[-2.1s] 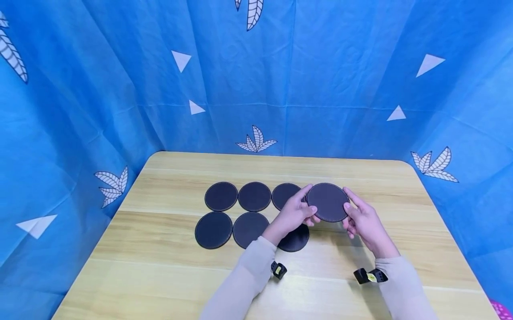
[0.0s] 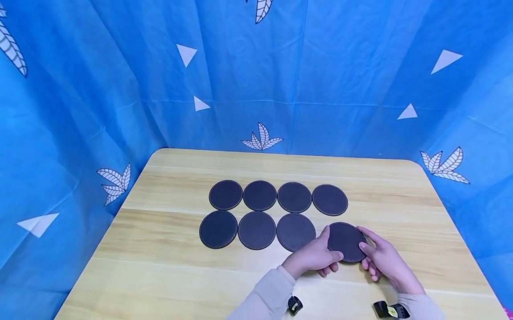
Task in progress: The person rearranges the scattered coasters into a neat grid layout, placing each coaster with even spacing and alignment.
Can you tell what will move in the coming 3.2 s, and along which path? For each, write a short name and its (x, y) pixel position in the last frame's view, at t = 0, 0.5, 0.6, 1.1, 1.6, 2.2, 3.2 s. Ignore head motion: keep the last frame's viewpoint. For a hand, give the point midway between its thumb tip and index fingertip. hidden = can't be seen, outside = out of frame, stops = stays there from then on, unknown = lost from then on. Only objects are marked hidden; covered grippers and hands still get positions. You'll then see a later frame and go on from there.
round black coaster: (345, 242) (343, 240) (341, 239) (338, 237) stops

